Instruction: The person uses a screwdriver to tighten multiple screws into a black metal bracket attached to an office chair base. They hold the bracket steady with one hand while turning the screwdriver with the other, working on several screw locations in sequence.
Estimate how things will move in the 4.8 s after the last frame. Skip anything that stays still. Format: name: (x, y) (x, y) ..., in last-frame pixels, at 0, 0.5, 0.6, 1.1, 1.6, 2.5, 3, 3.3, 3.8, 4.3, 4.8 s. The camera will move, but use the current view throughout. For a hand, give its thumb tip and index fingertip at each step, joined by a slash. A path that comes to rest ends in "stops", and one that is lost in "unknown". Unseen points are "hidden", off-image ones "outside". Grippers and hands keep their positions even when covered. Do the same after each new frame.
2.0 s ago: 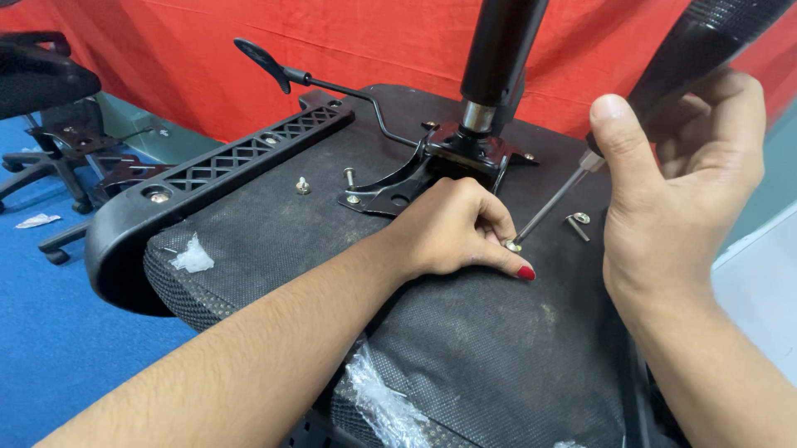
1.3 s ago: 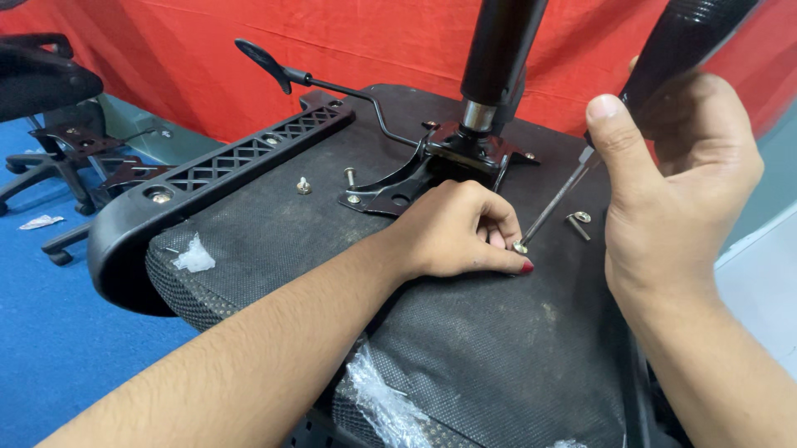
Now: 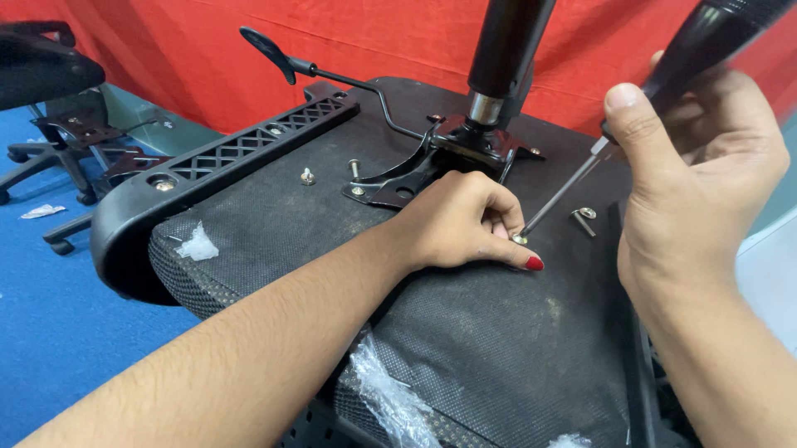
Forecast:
black-handled screwdriver: (644, 100) (637, 96) (631, 94) (623, 90) (616, 106) (644, 105) (667, 107) (687, 107) (666, 107) (643, 103) (633, 96)
left hand: (531, 272)/(499, 248) (536, 272)/(495, 249) (536, 274)/(494, 249) (534, 273)/(510, 249) (532, 274)/(512, 250) (527, 269)/(508, 248) (530, 258)/(507, 244) (529, 263)/(513, 245) (528, 269)/(508, 249) (529, 268)/(510, 247) (526, 267)/(514, 242)
right hand: (613, 97)/(663, 72) (611, 94)/(657, 77) (625, 93)/(665, 60) (595, 102)/(652, 55) (583, 109)/(609, 101) (669, 103)/(661, 75) (675, 85)/(683, 90) (692, 94)/(709, 86) (672, 92)/(690, 84) (624, 96)/(684, 56) (634, 82)/(659, 39)

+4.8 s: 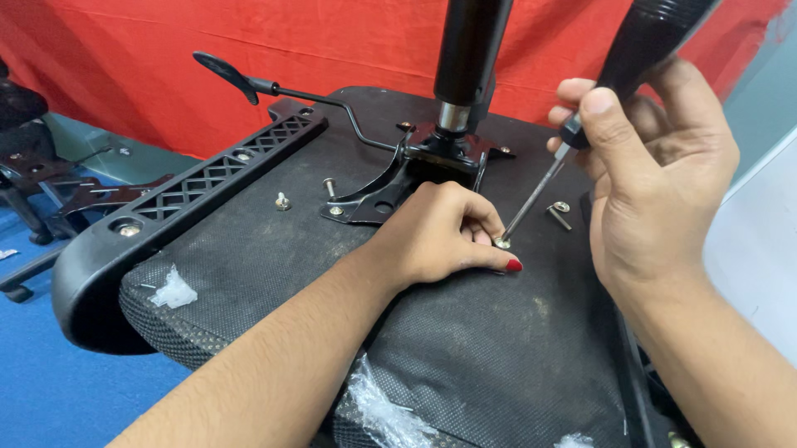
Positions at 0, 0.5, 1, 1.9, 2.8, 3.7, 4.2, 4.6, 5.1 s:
black-handled screwdriver: (598, 102) (582, 82) (594, 88) (578, 89) (569, 94) (587, 90) (562, 89) stops
left hand: (512, 273)/(497, 248) (497, 248)/(502, 233) (475, 236)/(475, 229) (473, 239)/(476, 229) (498, 274)/(485, 252) (522, 223)/(523, 217) (498, 224)/(501, 235) (462, 238)/(480, 245) (487, 264)/(490, 244)
right hand: (598, 90)/(616, 45) (585, 88)/(583, 20) (580, 91)/(588, 31) (557, 112)/(577, 37) (576, 101)/(564, 51) (557, 68)/(587, 14) (544, 104)/(566, 37) (565, 110)/(552, 55) (558, 87)/(550, 55)

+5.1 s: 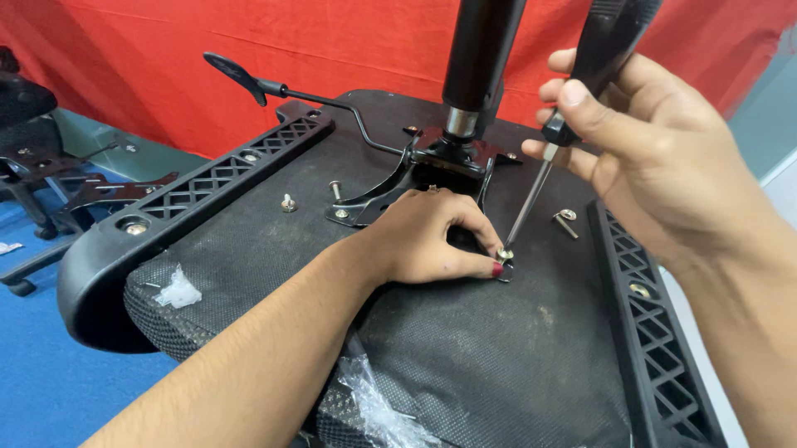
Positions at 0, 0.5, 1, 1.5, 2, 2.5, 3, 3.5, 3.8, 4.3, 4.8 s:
black-handled screwdriver: (575, 102) (576, 106) (592, 114) (583, 113) (575, 110) (585, 113) (593, 111) (567, 118) (582, 113) (593, 116) (583, 111)
left hand: (490, 274)/(494, 253) (499, 282)/(489, 254) (500, 281)/(489, 261) (477, 259)/(491, 253) (469, 236)/(492, 244) (473, 250)/(488, 250) (483, 264)/(493, 251) stops
right hand: (571, 96)/(563, 63) (555, 110)/(568, 68) (556, 120)/(573, 74) (579, 124)/(579, 77) (585, 111)/(580, 60) (581, 112)/(564, 76) (551, 114)/(558, 82) (536, 133)/(561, 77) (582, 113)/(585, 62) (599, 111)/(589, 66) (581, 101)/(564, 79)

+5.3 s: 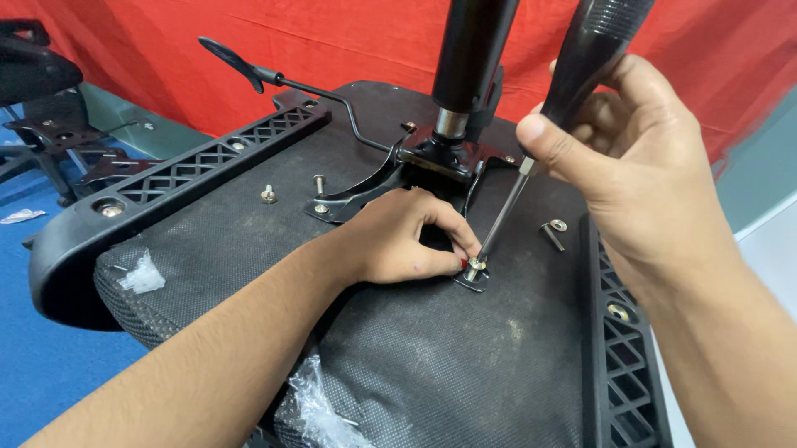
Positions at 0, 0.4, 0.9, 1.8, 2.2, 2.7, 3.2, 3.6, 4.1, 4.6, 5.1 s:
right hand: (531, 119)/(548, 69) (518, 126)/(544, 59) (536, 124)/(550, 56) (546, 114)/(537, 79) (522, 143)/(549, 82) (547, 127)/(543, 69) (547, 126)/(557, 63) (551, 122)/(545, 73) (538, 120)/(546, 73) (527, 121)/(561, 57) (509, 134)/(534, 72)

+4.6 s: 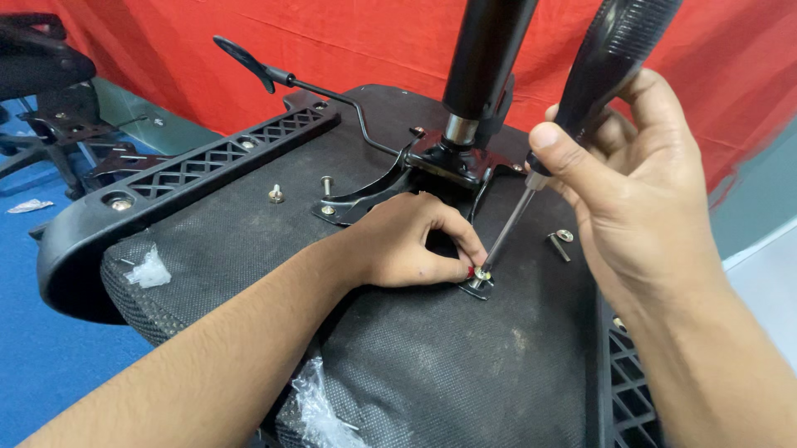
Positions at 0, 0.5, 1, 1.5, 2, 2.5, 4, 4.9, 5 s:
left hand: (468, 275)/(479, 265) (467, 274)/(477, 265) (468, 275)/(478, 265) (468, 274)/(479, 266) (475, 292)/(478, 271) (488, 298)/(473, 273) (485, 298)/(474, 268) stops
right hand: (541, 132)/(578, 68) (523, 144)/(551, 83) (550, 150)/(566, 91) (570, 151)/(567, 90) (567, 130)/(546, 88) (540, 134)/(560, 81) (571, 140)/(569, 81) (541, 134)/(561, 101) (560, 132)/(558, 98)

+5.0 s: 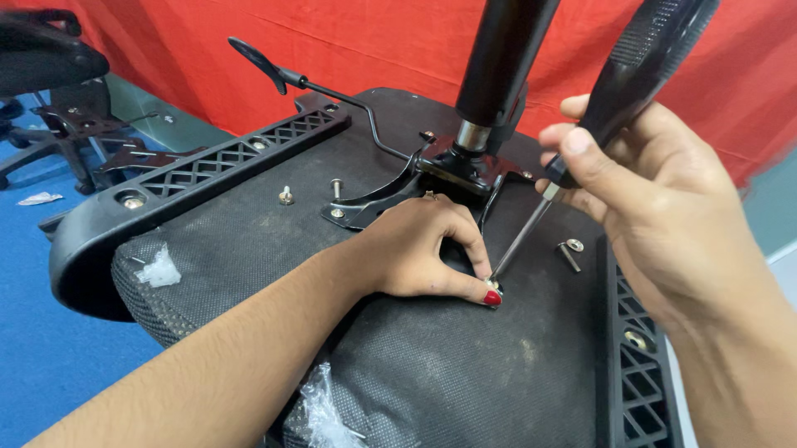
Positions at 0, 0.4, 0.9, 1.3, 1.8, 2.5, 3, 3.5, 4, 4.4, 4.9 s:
black-handled screwdriver: (585, 141) (582, 143) (580, 148) (577, 142) (568, 137) (583, 145) (587, 147) (591, 146) (584, 146) (570, 146) (568, 147)
right hand: (573, 139)/(571, 106) (559, 146)/(582, 101) (557, 156)/(567, 97) (582, 154)/(568, 103) (572, 155)/(560, 109) (580, 158)/(575, 105) (585, 153)/(577, 100) (584, 150)/(574, 104) (571, 148)/(575, 113) (529, 165)/(578, 86) (545, 170)/(576, 90)

